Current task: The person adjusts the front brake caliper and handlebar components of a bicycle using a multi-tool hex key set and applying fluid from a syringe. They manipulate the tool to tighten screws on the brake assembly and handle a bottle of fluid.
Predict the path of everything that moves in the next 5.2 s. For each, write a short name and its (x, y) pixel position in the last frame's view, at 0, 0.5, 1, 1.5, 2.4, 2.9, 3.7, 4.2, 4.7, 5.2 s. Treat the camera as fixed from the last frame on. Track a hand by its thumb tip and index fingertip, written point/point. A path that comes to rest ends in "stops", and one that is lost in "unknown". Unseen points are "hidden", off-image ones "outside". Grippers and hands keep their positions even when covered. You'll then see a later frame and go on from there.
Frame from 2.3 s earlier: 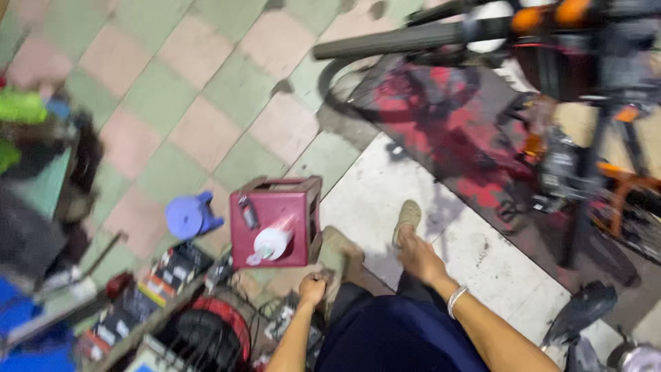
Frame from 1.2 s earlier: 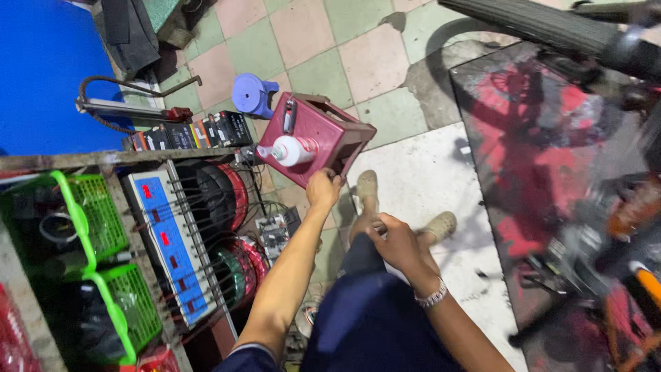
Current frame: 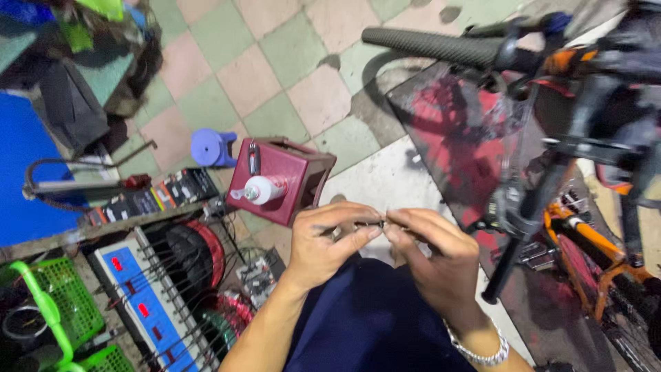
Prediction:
small metal screw: (382, 222) (427, 258) (427, 265) (423, 273) (423, 272) (430, 273) (479, 236) (487, 233) stops
orange and black bicycle: (604, 191) (604, 191) (604, 191) (604, 191) (604, 191) (604, 191) (615, 201) stops
left hand: (377, 230)/(376, 216) (416, 266)/(420, 251) (419, 270)/(417, 248) (409, 283)/(411, 266) (409, 277)/(411, 255) (428, 286)/(436, 277) (475, 245)/(474, 231) (481, 237)/(483, 226) stops
right hand: (391, 233)/(392, 217) (437, 264)/(435, 252) (438, 266)/(442, 255) (427, 274)/(443, 267) (430, 272)/(448, 268) (426, 275)/(419, 263) (506, 268)/(500, 266) (497, 268)/(497, 265) (495, 269)/(498, 266) (491, 268)/(497, 266)

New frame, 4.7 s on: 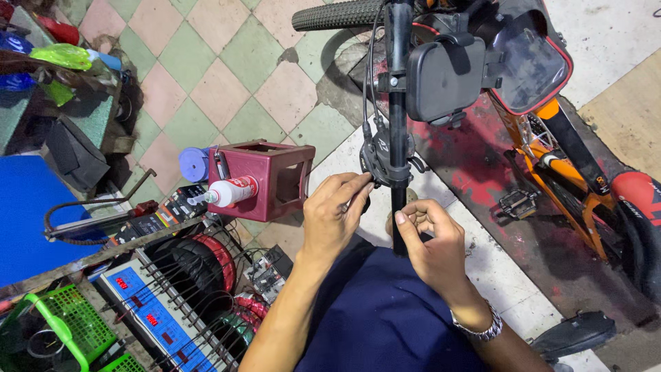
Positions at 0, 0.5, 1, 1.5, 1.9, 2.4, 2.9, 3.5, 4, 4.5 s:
orange and black bicycle: (536, 116) (536, 117) (536, 115) (537, 114) (536, 113) (535, 113) (534, 114) (534, 114) (535, 110) (523, 112)
left hand: (370, 188)/(368, 174) (371, 185)/(366, 174) (369, 185)/(367, 175) (372, 183)/(365, 173) (368, 185)/(364, 171) (367, 183)/(366, 173) (364, 183)/(361, 173) (363, 182)/(359, 171) (363, 183)/(360, 167) (327, 186)/(324, 179)
right hand: (399, 215)/(403, 212) (397, 216)/(403, 212) (395, 215)/(403, 211) (396, 215)/(403, 212) (396, 213)/(404, 209) (399, 211)/(408, 204) (392, 214)/(400, 203) (381, 214)/(388, 205) (378, 217)/(382, 202) (389, 207)/(367, 195)

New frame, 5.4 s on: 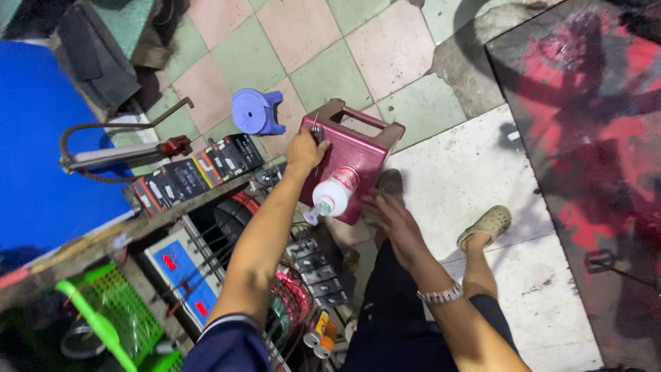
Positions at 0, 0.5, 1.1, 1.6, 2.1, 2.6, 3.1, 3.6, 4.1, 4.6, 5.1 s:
grey and red folding hex multi-tool: (316, 135) (333, 136) hidden outside outside outside hidden outside hidden hidden hidden
left hand: (333, 141)/(307, 127) (352, 126)/(342, 95) outside outside outside outside outside outside outside outside outside
right hand: (380, 198)/(367, 190) (422, 211)/(434, 185) outside/(585, 371) outside outside outside outside outside outside outside outside

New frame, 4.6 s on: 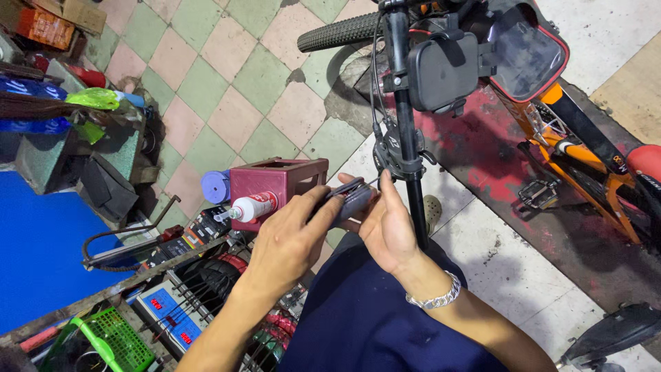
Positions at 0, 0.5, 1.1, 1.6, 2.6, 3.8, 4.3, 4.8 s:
grey and red folding hex multi-tool: (343, 203) (337, 208) (346, 202) (340, 206) (340, 205) (296, 211) (315, 226) (324, 226)
left hand: (318, 227)/(338, 196) (331, 239)/(309, 198) (325, 244)/(344, 209) (344, 196)/(325, 193) (347, 198)/(328, 192) (300, 216)/(285, 194) (297, 209)/(314, 209) (307, 209)/(323, 210)
right hand: (383, 176)/(342, 179) (366, 186)/(348, 182) (368, 179)/(342, 171) (373, 217)/(372, 192) (407, 192)/(408, 188) (400, 198)/(397, 191) (400, 192)/(407, 212) (405, 187)/(398, 199)

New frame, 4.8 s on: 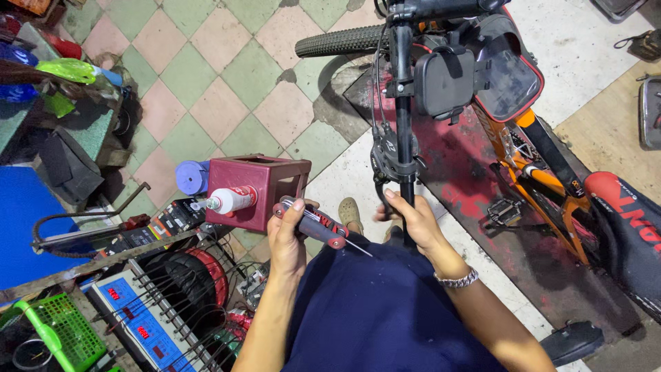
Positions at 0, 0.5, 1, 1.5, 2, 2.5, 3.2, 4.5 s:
grey and red folding hex multi-tool: (311, 222) (313, 224) (314, 223) (315, 225) (315, 227) (315, 228) (319, 227) (340, 229)
orange and black bicycle: (513, 125) (512, 124) (512, 124) (510, 124) (512, 124) (510, 125) (510, 122) (548, 137)
left hand: (297, 203)/(311, 207) (298, 205)/(314, 209) (298, 205)/(314, 209) (299, 206)/(314, 210) (299, 207)/(315, 211) (298, 209)/(315, 213) (303, 206)/(318, 212) (328, 201)/(336, 201)
right hand: (390, 193)/(381, 204) (390, 195)/(373, 204) (390, 198)/(375, 203) (391, 196)/(376, 202) (385, 190)/(383, 204) (385, 189)/(383, 204) (386, 193)/(385, 204) (371, 204)/(370, 214)

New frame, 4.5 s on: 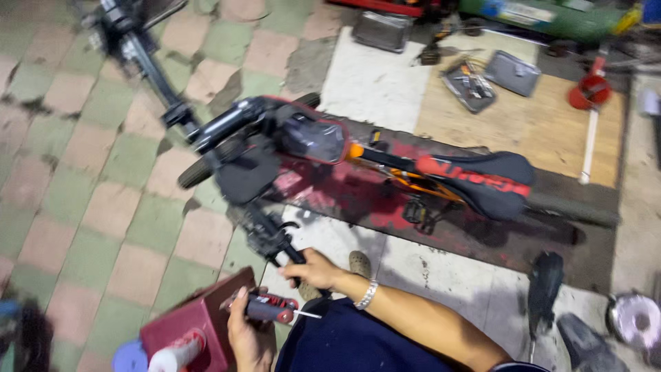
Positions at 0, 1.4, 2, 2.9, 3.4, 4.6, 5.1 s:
orange and black bicycle: (351, 155) (339, 182) (338, 180) (341, 180) (331, 186) (328, 185) (330, 180)
left hand: (239, 292)/(250, 287) (249, 279)/(263, 284) (244, 286)/(259, 288) stops
right hand: (279, 271)/(286, 279) (309, 284)/(298, 281) (308, 274)/(313, 275) (338, 270)/(316, 270) (333, 278)/(301, 266) (333, 276)/(298, 265) (336, 276)/(318, 256)

